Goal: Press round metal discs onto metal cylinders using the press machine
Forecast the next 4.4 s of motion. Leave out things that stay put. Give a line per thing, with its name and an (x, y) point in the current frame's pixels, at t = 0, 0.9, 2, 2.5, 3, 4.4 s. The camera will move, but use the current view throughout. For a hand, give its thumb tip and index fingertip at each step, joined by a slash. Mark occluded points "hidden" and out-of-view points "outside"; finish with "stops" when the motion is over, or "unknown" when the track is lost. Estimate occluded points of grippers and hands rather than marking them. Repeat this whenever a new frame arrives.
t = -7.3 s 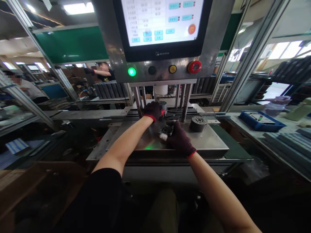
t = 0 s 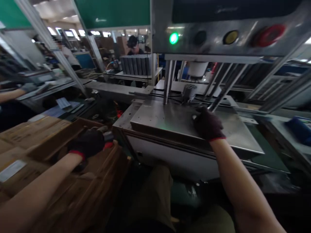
slotted metal cylinder: (107, 137) (174, 110) (175, 109) (175, 109) (175, 110) (170, 108)
black marker pen: hidden (187, 118) (188, 118) (190, 117) (199, 121) hidden
left hand: (117, 136)/(111, 132) (178, 119)/(177, 100) (177, 116)/(177, 100) (179, 118)/(177, 100) (178, 120)/(178, 101) (178, 115)/(172, 95)
right hand: (196, 120)/(197, 112) (179, 116)/(178, 112) (178, 115)/(178, 111) (181, 115)/(180, 111) (188, 112)/(187, 112) (194, 109)/(197, 104)

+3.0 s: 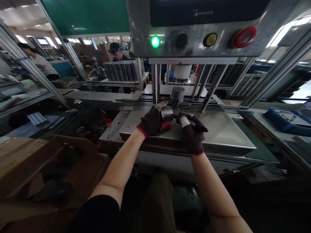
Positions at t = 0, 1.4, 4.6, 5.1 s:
slotted metal cylinder: (166, 115) (161, 113) (148, 112) (149, 113)
left hand: (171, 124)/(168, 105) (170, 119)/(162, 99) (154, 117)/(149, 105) unknown
right hand: (180, 116)/(178, 116) (185, 111)/(187, 106) (181, 120)/(181, 113) (181, 119)/(181, 113)

